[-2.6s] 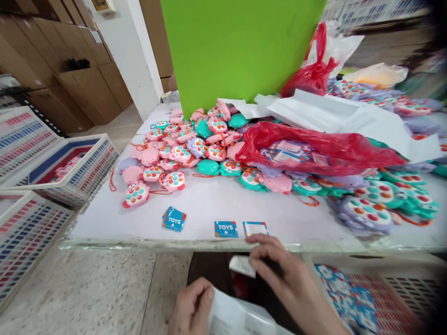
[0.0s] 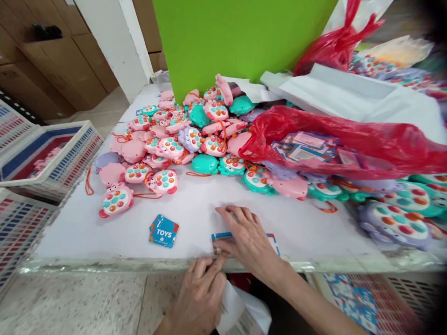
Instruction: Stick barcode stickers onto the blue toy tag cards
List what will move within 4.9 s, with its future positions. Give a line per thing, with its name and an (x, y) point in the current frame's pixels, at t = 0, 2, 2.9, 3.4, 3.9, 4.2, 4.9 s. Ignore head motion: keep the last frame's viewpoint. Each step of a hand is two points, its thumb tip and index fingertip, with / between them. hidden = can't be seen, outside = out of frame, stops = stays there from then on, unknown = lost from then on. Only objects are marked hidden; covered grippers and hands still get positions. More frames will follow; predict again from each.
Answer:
white barcode sticker sheet: (242, 313) hidden (207, 305) (226, 330) (238, 327) (240, 324) (249, 326)
blue toy tag card: (223, 244) (293, 186) hidden hidden hidden hidden hidden
blue tag card with barcode: (272, 244) (311, 184) hidden hidden hidden hidden hidden
blue toy tag card: (164, 233) (164, 233) (170, 235) (200, 237) (226, 239) (235, 239) (257, 238)
blue toy tag card: hidden hidden hidden hidden (209, 236) (219, 237) (236, 238)
white barcode sticker: (227, 243) (294, 184) hidden hidden hidden hidden hidden
right hand: (220, 235)/(218, 207) (308, 189)/(294, 177) (175, 244)/(166, 228) (198, 246)/(190, 225) (222, 247)/(213, 226) (236, 250)/(227, 231) (256, 248)/(247, 227)

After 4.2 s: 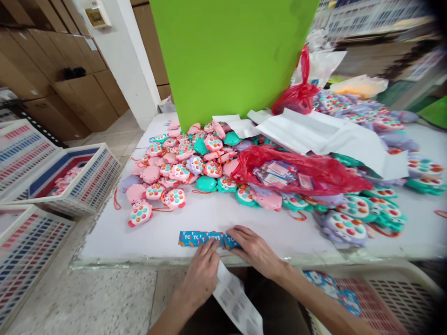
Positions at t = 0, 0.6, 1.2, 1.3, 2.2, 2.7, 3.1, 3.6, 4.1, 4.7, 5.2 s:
white barcode sticker sheet: (236, 301) (242, 301) (247, 299) (248, 296) (256, 299) (255, 324) (264, 331) (256, 320) (257, 319) (265, 306) (275, 303)
blue toy tag card: (231, 241) (248, 241) (253, 242) (252, 242) (259, 242) stops
blue toy tag card: (220, 241) (233, 241) (240, 242) stops
white barcode sticker: hidden hidden hidden hidden hidden hidden hidden hidden hidden (274, 247) (265, 242)
left hand: (209, 265)/(221, 256) (208, 270)/(220, 262) (218, 267)/(230, 257) (225, 264)/(236, 251) (223, 262)/(231, 251) (224, 297)/(220, 302) (252, 301)/(246, 309) (245, 289)/(239, 300) (238, 287)/(231, 293) (262, 292)/(270, 301) (270, 293)/(276, 302)
right hand: (233, 250)/(225, 235) (248, 248)/(240, 232) (260, 255)/(251, 237) (259, 256)/(251, 238) (266, 270)/(257, 246) (268, 306)/(272, 323) (262, 306)/(254, 307) (266, 306)/(254, 289) (270, 305)/(258, 295) (280, 240)/(278, 244) (268, 234)/(269, 241)

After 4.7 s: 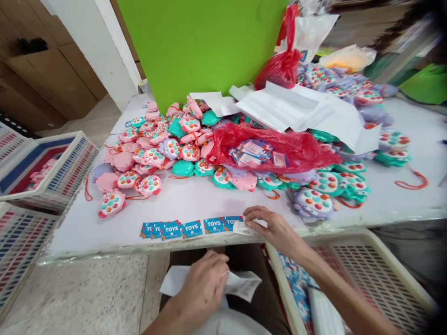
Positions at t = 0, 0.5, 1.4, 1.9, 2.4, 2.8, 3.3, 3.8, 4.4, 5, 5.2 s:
white barcode sticker sheet: (227, 283) (238, 278) (240, 278) (241, 277) (240, 280) (240, 281) (231, 279) (222, 289) (216, 293) (210, 294) (208, 292)
white barcode sticker: (242, 227) (236, 223) stops
left hand: (225, 270)/(232, 277) (234, 270)/(238, 277) (230, 256)/(234, 262) (229, 254)/(233, 261) (228, 255)/(229, 259) (229, 256)/(229, 260) (219, 260)/(223, 268) (210, 268)/(212, 280) (203, 269)/(207, 279) (202, 265)/(198, 283) (199, 263)/(196, 281)
right hand: (247, 220)/(246, 224) (238, 215)/(239, 222) (237, 216)/(238, 222) (237, 215)/(237, 222) (238, 216)/(234, 214) (231, 211)/(233, 196) (238, 220)/(241, 203) (239, 235)/(233, 222) (218, 274)/(215, 285) (223, 279)/(213, 266) (225, 282)/(214, 272)

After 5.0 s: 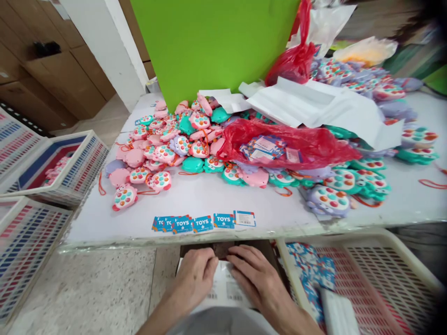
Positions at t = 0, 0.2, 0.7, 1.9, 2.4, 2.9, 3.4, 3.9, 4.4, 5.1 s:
white barcode sticker sheet: (223, 286) (222, 283) (220, 280) (223, 264) (225, 264) (224, 263) (224, 263) (224, 264) (223, 265) (226, 271)
blue toy tag card: (223, 221) (223, 221) (223, 221) (223, 221) (223, 221) (223, 221) (223, 221) (223, 221) (222, 221) (242, 218)
white barcode sticker: hidden hidden hidden (224, 223) (224, 223) (224, 222) (223, 222) (223, 222) (222, 222) (242, 218)
left hand: (214, 258)/(211, 275) (211, 257)/(208, 273) (207, 254)/(206, 271) (215, 253)/(219, 254) (215, 253)/(220, 252) (211, 255)/(219, 251) (211, 255)/(220, 250) (212, 254)/(220, 253) (212, 256)/(220, 255) (209, 261)/(213, 267)
right hand: (236, 272)/(225, 259) (239, 275)/(227, 265) (239, 268)/(231, 268) (229, 216)/(229, 222) (229, 216)/(228, 221) (230, 215)/(228, 218) (220, 208)/(224, 190) (230, 212)/(229, 200) (222, 223)/(223, 217) (252, 220)/(247, 213)

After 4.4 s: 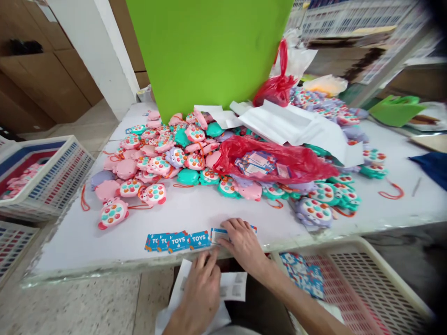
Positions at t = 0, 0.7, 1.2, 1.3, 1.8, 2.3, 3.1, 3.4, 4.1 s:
white barcode sticker sheet: (225, 285) (228, 292) (214, 297) (211, 298) (208, 289) (201, 281) (191, 281) (209, 288) (206, 278)
blue toy tag card: (250, 230) (245, 231) (264, 160) hidden hidden hidden hidden hidden hidden
blue toy tag card: (221, 235) (240, 231) (259, 163) hidden hidden hidden hidden hidden hidden
blue toy tag card: (199, 240) (199, 240) (199, 240) (199, 240) (221, 233) (230, 235) stops
blue toy tag card: (178, 241) (178, 241) (178, 241) (178, 241) (192, 243) (201, 245) (207, 246) (206, 245) (211, 241)
blue toy tag card: hidden hidden hidden hidden (183, 241) (191, 244) (191, 244) (188, 245) (195, 238)
blue toy tag card: (164, 242) (164, 242) (164, 242) (164, 242) (164, 242) (184, 243) (179, 245) stops
white barcode sticker: (221, 236) (240, 231) (259, 163) hidden hidden hidden hidden hidden hidden
left hand: (213, 275)/(221, 274) (209, 282)/(213, 289) unknown
right hand: (221, 238)/(222, 232) (250, 233)/(245, 227) (259, 175)/(257, 164) (238, 200)/(232, 189) (235, 255)/(225, 237) (236, 254)/(231, 249) (225, 265)/(217, 256) (242, 259)/(234, 248) (234, 267)/(224, 253)

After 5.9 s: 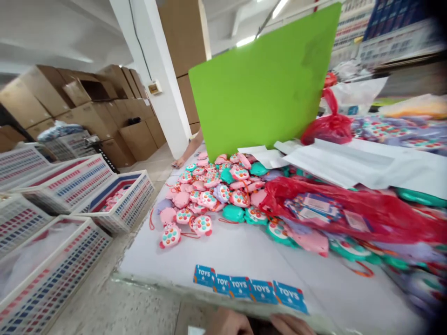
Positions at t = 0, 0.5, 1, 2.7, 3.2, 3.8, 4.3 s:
white barcode sticker sheet: (197, 330) outside outside outside outside outside outside
white barcode sticker: hidden hidden hidden (296, 282) (292, 291) stops

